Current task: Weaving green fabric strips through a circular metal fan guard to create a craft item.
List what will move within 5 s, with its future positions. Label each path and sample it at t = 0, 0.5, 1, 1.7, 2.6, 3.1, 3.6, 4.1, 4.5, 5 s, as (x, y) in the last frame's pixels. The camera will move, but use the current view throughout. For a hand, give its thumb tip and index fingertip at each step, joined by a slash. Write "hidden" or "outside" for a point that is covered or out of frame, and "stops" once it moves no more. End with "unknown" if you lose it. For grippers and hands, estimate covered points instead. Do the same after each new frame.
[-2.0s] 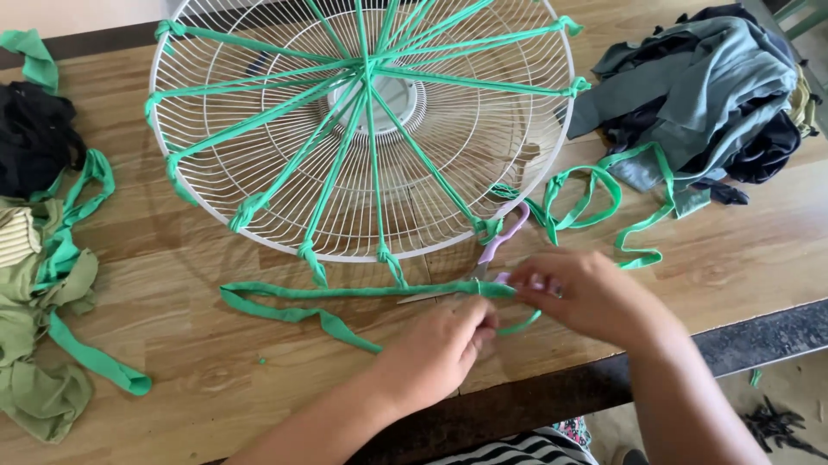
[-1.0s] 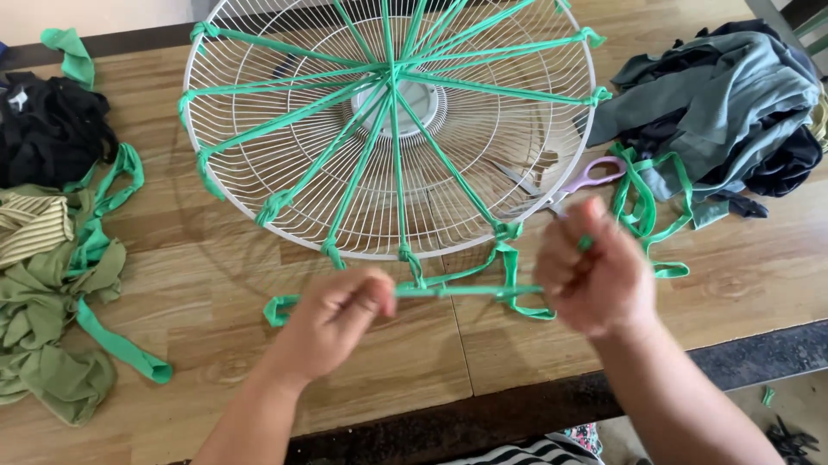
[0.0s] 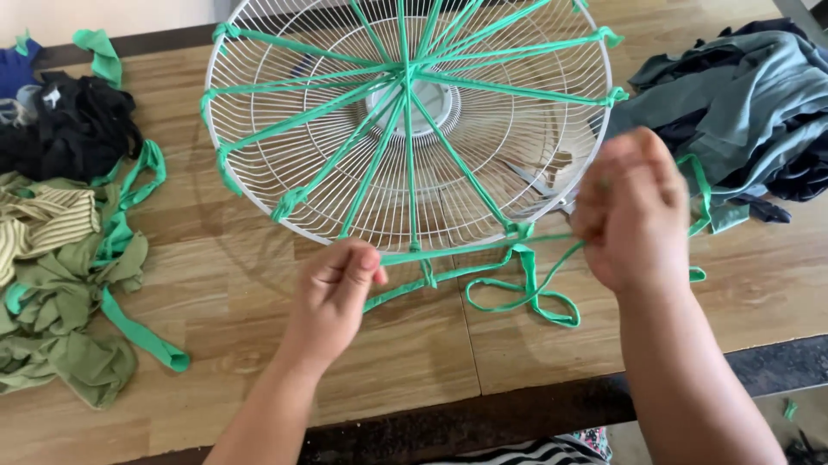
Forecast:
long green fabric strip: (466, 249) (479, 237) (464, 251) (452, 277) stops
left hand: (375, 258)/(385, 280) (437, 272)/(442, 280) (401, 257)/(402, 287) (367, 90)/(363, 78) (430, 88)/(422, 62) (399, 112)/(386, 79) (378, 100)/(382, 61) (390, 76)/(412, 55) (410, 39)/(421, 34) (411, 35)/(416, 25)
right hand: (617, 155)/(617, 162) (572, 178)/(560, 231) (552, 147)/(551, 165) (445, 330)/(468, 332) stops

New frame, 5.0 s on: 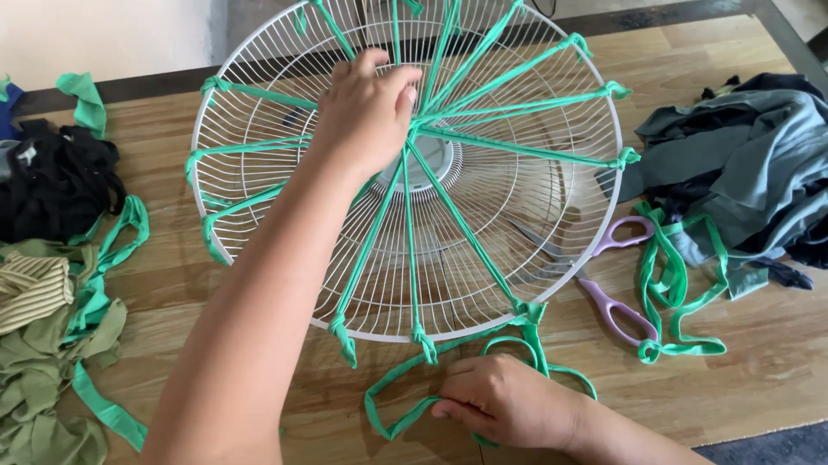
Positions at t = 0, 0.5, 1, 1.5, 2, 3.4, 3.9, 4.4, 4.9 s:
long green fabric strip: (449, 346) (448, 348) (440, 387) (486, 311) (521, 352) (489, 325) (493, 345) (527, 371) (525, 366)
left hand: (408, 88)/(413, 75) (391, 140)/(391, 125) (483, 462)/(456, 332) (378, 320)/(390, 357) (386, 381)/(400, 406) (356, 343)/(362, 367) (378, 388)/(383, 391) (471, 369)/(489, 337) (434, 351)/(456, 325)
right hand: (440, 412)/(463, 414) (436, 409)/(458, 411) (465, 418)/(456, 423) (593, 278)/(614, 299) (738, 281)/(730, 377) (716, 228)/(699, 278) (660, 241)/(647, 282) (597, 265)/(586, 253) (588, 270)/(579, 240)

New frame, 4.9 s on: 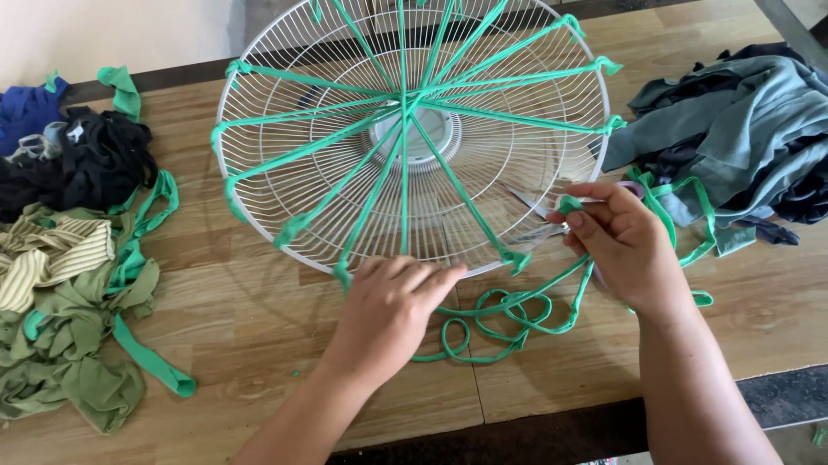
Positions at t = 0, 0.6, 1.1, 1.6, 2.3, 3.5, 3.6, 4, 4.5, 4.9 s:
white wire fan guard with green fabric spokes: (411, 127) (388, 122) (395, 127) (385, 132) (382, 137) (377, 141) stops
long green fabric strip: (524, 307) (508, 311) (512, 313) (496, 321) (488, 334) (489, 325) (487, 323) (473, 309) (471, 327) (468, 326)
left hand: (442, 287)/(460, 263) (430, 275)/(439, 245) (437, 278)/(427, 270) (420, 279)/(415, 272) (427, 277)/(418, 278) (406, 291)/(403, 285) (402, 291)/(400, 283) (456, 315)/(463, 292) (448, 327)/(445, 315) (457, 334)/(431, 317)
right hand: (578, 218)/(570, 193) (512, 248)/(509, 233) (560, 205)/(557, 174) (460, 249)/(448, 234) (453, 279)/(431, 264) (444, 267)/(427, 239) (445, 268)/(441, 261) (443, 231)/(436, 225) (475, 299)/(451, 289) (478, 315)/(449, 299)

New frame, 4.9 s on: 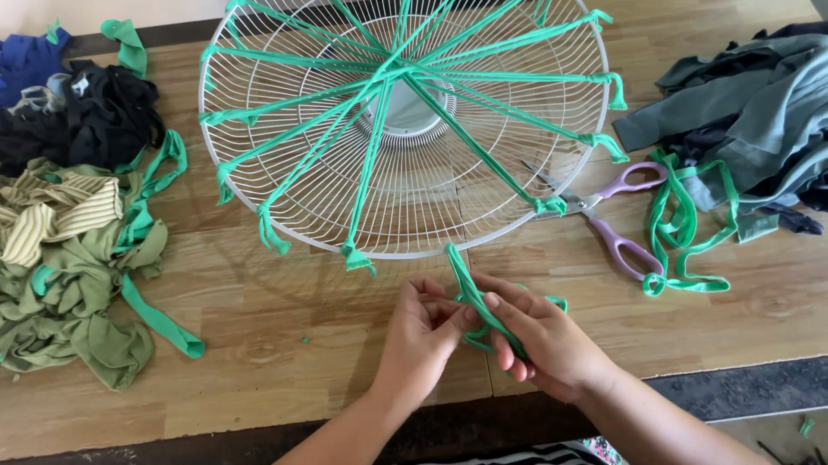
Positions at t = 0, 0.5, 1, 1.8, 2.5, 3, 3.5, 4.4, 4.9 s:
white wire fan guard with green fabric spokes: (404, 98) (404, 98) (404, 98) (404, 98) (404, 98) (404, 98) (416, 101) (440, 81) (443, 81)
long green fabric strip: (481, 307) (456, 306) (475, 325) (449, 335) (452, 331) (465, 329) (405, 195) (422, 110) (394, 36)
left hand: (469, 315)/(443, 297) (467, 295)/(465, 296) (470, 321)/(462, 285) (441, 287)/(437, 249) (442, 297)/(446, 291) (478, 325)/(478, 323) (360, 193)/(387, 214) (310, 113)/(334, 140) (198, 40)/(206, 36)
right hand: (493, 297)/(463, 279) (472, 318)/(470, 308) (478, 288)/(480, 283) (464, 287)/(454, 276) (494, 247)/(480, 235) (494, 281)/(458, 250) (578, 219)/(551, 174) (578, 220)/(556, 171) (536, 225)/(509, 230)

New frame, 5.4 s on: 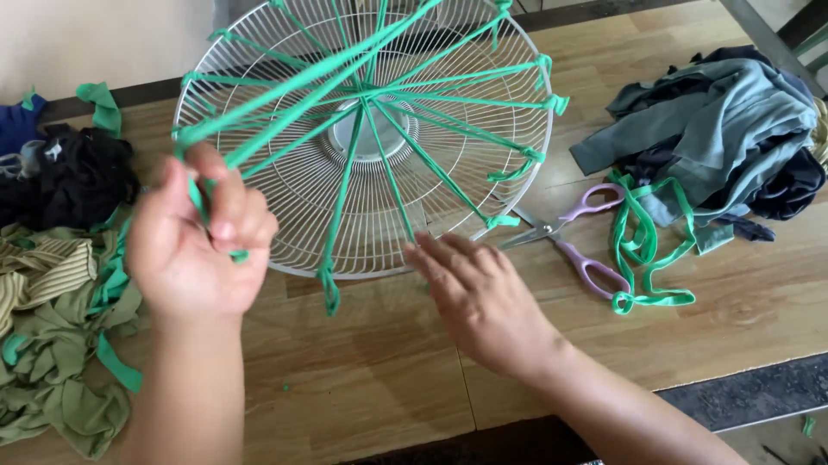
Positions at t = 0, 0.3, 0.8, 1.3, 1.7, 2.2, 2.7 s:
white wire fan guard with green fabric spokes: (365, 123) (361, 129) (367, 150) (369, 154) (381, 154) (372, 155) (375, 158)
long green fabric strip: (291, 97) (345, 125) (389, 202) (406, 212) (425, 149) (400, 201) (400, 202)
left hand: (169, 170)/(209, 174) (299, 247)/(328, 265) (409, 330)/(423, 366) (457, 370)/(452, 390) (445, 416)/(433, 329) (372, 341)/(386, 313) (447, 358)/(421, 334)
right hand: (431, 296)/(411, 242) (495, 246)/(467, 236) (475, 245)/(465, 224) (448, 357)/(430, 320) (470, 257)/(483, 264) (460, 380)/(447, 382) (443, 386)/(431, 381)

